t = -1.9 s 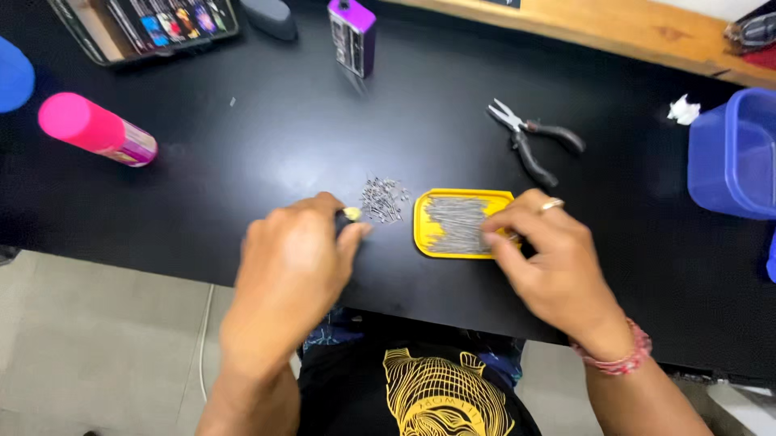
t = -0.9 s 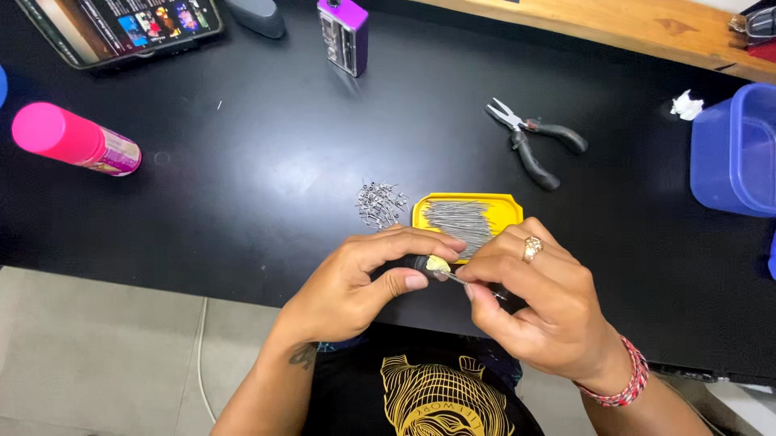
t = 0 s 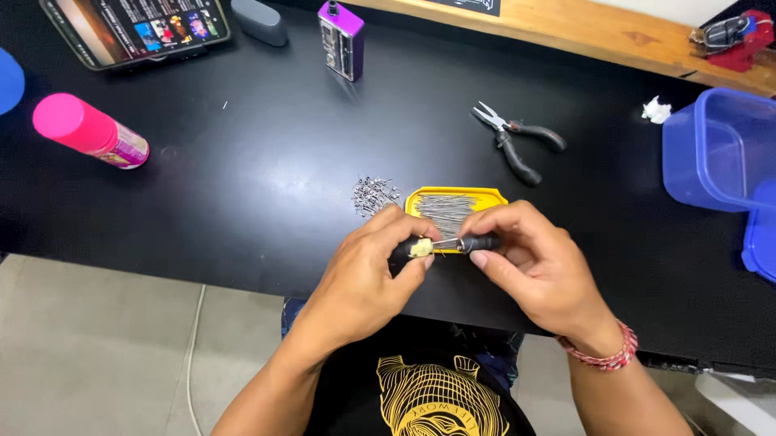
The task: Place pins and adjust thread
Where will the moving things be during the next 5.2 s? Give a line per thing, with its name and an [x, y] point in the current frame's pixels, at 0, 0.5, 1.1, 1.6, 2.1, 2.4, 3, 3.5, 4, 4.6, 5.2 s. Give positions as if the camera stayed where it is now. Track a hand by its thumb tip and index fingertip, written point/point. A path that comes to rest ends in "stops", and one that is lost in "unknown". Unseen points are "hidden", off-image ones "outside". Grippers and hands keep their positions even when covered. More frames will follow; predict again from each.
black-handled tool with yellow tip: [411, 249] [428, 259] [432, 248] [429, 237] [434, 239] [402, 230] [380, 226] [437, 258] [420, 252] [419, 243] [433, 248]
black-handled tool with metal tip: [480, 243] [471, 254] [467, 244] [464, 235] [475, 235] [540, 213] [493, 236] [502, 281] [496, 275] [483, 230] [472, 240]
thin metal pin: hidden hidden hidden hidden hidden hidden hidden [463, 269] [452, 248] [450, 234] [448, 233]
left hand: [423, 257]/[435, 237] [433, 267]/[444, 247] [422, 258]/[445, 231] [420, 249]/[442, 229] [418, 249]/[437, 223] [429, 238]/[422, 213] [408, 240]/[400, 207] [439, 267]/[463, 246] [449, 264]/[444, 236] [423, 252]/[439, 230] [430, 262]/[440, 238]
right hand: [478, 257]/[479, 240] [469, 266]/[471, 244] [462, 257]/[469, 239] [464, 244]/[468, 231] [468, 241]/[473, 242] [520, 225]/[540, 199] [470, 226]/[473, 232] [466, 272]/[469, 267] [459, 264]/[454, 257] [486, 243]/[480, 221] [470, 257]/[467, 229]

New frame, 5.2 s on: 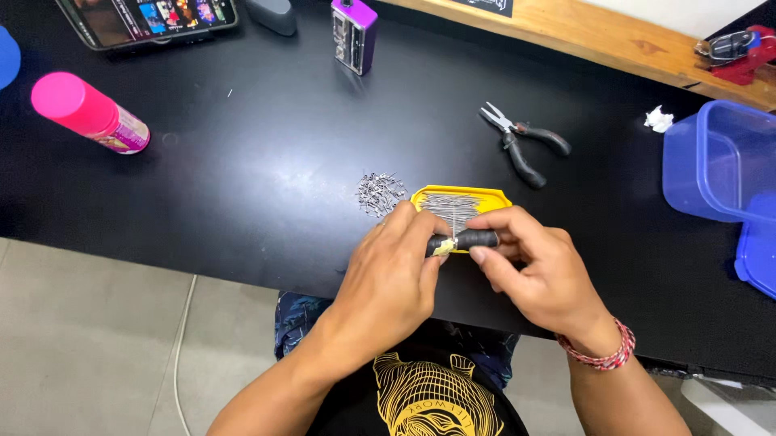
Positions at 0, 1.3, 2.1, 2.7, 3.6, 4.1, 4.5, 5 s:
black-handled tool with yellow tip: [439, 246] [442, 236] [350, 206] [397, 222] [441, 244] [420, 241] [429, 242] [439, 245]
black-handled tool with metal tip: [478, 240] [474, 233] [489, 240] [503, 241] [513, 278] [486, 243] [489, 236] [477, 242]
thin metal pin: hidden hidden hidden hidden [465, 252] [455, 236] stops
left hand: [436, 260]/[447, 237] [426, 239]/[458, 220] [366, 218]/[341, 204] [419, 237]/[415, 203] [444, 253]/[465, 237] [435, 249]/[448, 229] [442, 251]/[451, 232] [439, 257]/[450, 234]
right hand: [475, 256]/[473, 228] [468, 244]/[474, 223] [471, 233]/[474, 231] [480, 227]/[481, 232] [470, 256]/[469, 259] [488, 257]/[487, 243] [485, 246]/[481, 239] [475, 260]/[477, 232]

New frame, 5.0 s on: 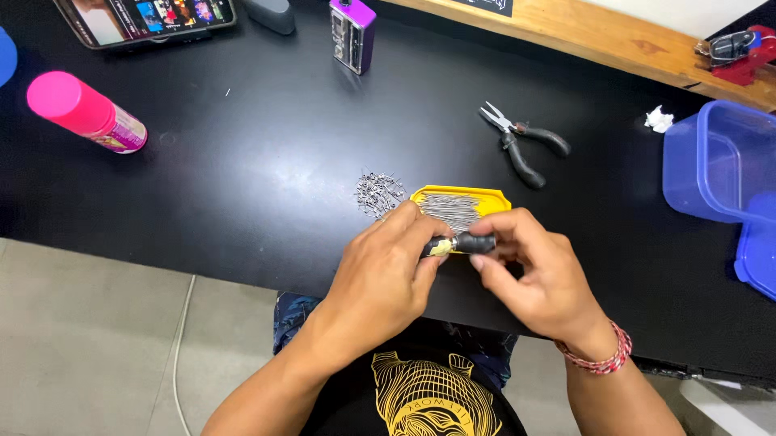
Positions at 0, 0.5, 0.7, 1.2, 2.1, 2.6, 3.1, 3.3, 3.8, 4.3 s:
black-handled tool with yellow tip: [436, 247] [438, 239] [444, 246] [445, 241] [354, 214] [396, 223] [442, 249] [442, 246] [418, 244] [435, 245]
black-handled tool with metal tip: [475, 243] [470, 235] [476, 245] [475, 236] [488, 239] [497, 239] [510, 282] [510, 287] [484, 268] [473, 242]
thin metal pin: hidden hidden hidden hidden hidden hidden [473, 260] [470, 257] [452, 236] [457, 243]
left hand: [437, 259]/[447, 236] [426, 249]/[450, 227] [433, 244]/[463, 229] [435, 242]/[465, 223] [371, 226]/[337, 225] [423, 244]/[414, 203] [443, 261]/[466, 240] [445, 260]/[468, 239] [439, 254]/[450, 234] [445, 256]/[450, 239]
right hand: [473, 262]/[475, 234] [472, 244]/[476, 234] [488, 216]/[485, 282] [472, 237]/[477, 232] [471, 237]/[474, 234] [471, 230]/[476, 232] [483, 257]/[492, 270] [479, 255]/[484, 266] [461, 252]/[462, 250] [481, 252]/[471, 256]

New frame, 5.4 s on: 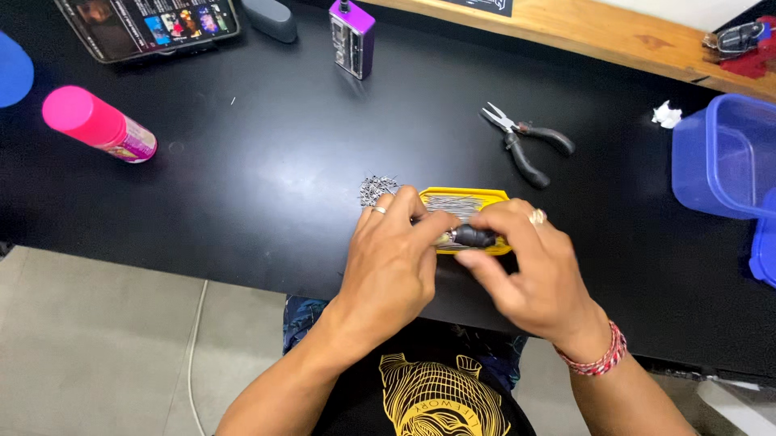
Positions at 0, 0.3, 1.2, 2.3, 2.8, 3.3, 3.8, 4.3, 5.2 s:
black-handled tool with yellow tip: [443, 239] [448, 243] [357, 209] [443, 249] [437, 248] [423, 239] [440, 249] [444, 240] [447, 236]
black-handled tool with metal tip: [474, 237] [477, 240] [507, 239] [521, 279] [515, 275] [489, 232] [479, 245] [474, 240] [478, 232]
thin metal pin: hidden hidden hidden [472, 259] [469, 251] [456, 229] [459, 246] [458, 242] [456, 235]
left hand: [427, 242]/[458, 228] [428, 242]/[467, 215] [384, 220]/[359, 208] [444, 260]/[464, 235] [452, 266]/[459, 240] [433, 248]/[445, 226] [440, 259]/[452, 240] [429, 243]/[459, 230] [428, 238]/[463, 217]
right hand: [481, 236]/[482, 252] [483, 225]/[499, 275] [489, 231]/[487, 234] [489, 257]/[495, 264] [472, 258]/[471, 259] [489, 244]/[492, 226] [475, 258]/[479, 234] [469, 252]/[477, 222] [470, 245]/[480, 221]

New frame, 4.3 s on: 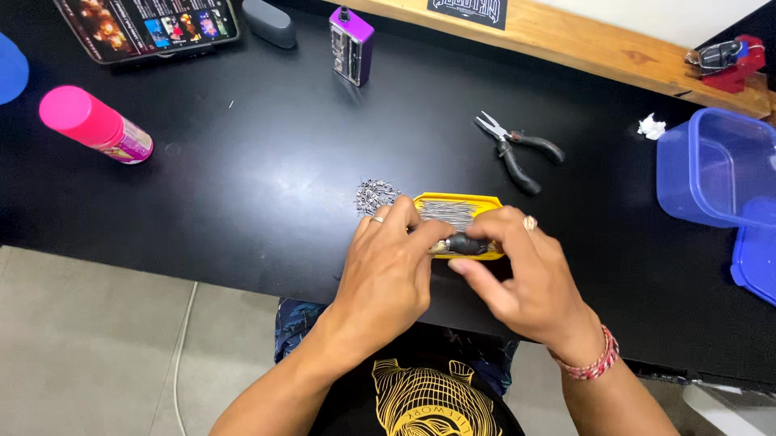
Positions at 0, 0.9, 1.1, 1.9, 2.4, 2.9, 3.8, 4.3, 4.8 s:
black-handled tool with yellow tip: [438, 245] [440, 240] [436, 238] [375, 221] [426, 243] [434, 249] [422, 251] [441, 259] [446, 248]
black-handled tool with metal tip: [467, 245] [470, 237] [478, 238] [492, 247] [510, 263] [496, 282] [484, 242] [480, 256] [476, 246]
left hand: [423, 247]/[452, 235] [422, 242]/[456, 222] [423, 243]/[445, 224] [393, 228]/[384, 209] [427, 254]/[443, 228] [437, 261]/[456, 243] [431, 259]/[443, 244] [443, 269]/[453, 251] [435, 253]/[461, 238]
right hand: [462, 257]/[470, 227] [463, 250]/[473, 226] [470, 236]/[467, 239] [474, 236]/[477, 238] [484, 244]/[488, 250] [466, 260]/[464, 265] [485, 250]/[478, 243] [478, 265]/[477, 243] [482, 250]/[469, 236]

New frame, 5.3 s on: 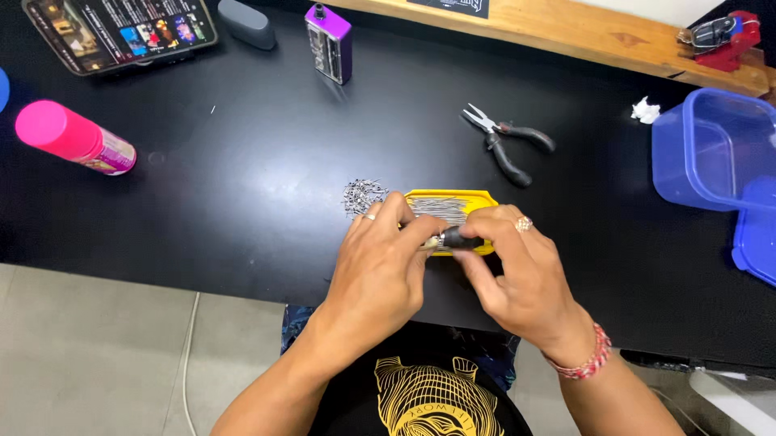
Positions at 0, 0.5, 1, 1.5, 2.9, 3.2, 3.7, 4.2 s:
black-handled tool with yellow tip: [430, 242] [433, 237] [382, 218] [362, 220] [404, 246] [418, 248] [428, 252] [426, 244]
black-handled tool with metal tip: [461, 237] [470, 234] [524, 220] [481, 237] [474, 238] [456, 240] [454, 245] [461, 244]
thin metal pin: hidden hidden hidden hidden [438, 238] [440, 246] [438, 246] [441, 256]
left hand: [421, 247]/[446, 228] [420, 243]/[445, 223] [413, 234]/[407, 207] [391, 236]/[381, 201] [416, 253]/[427, 234] [427, 257]/[435, 242] [422, 259]/[427, 234] [419, 245]/[451, 227]
right hand: [449, 258]/[465, 232] [457, 243]/[463, 224] [495, 220]/[499, 218] [463, 228]/[466, 231] [474, 251]/[473, 237] [463, 251]/[450, 250] [465, 234]/[467, 258] [473, 218]/[481, 286]

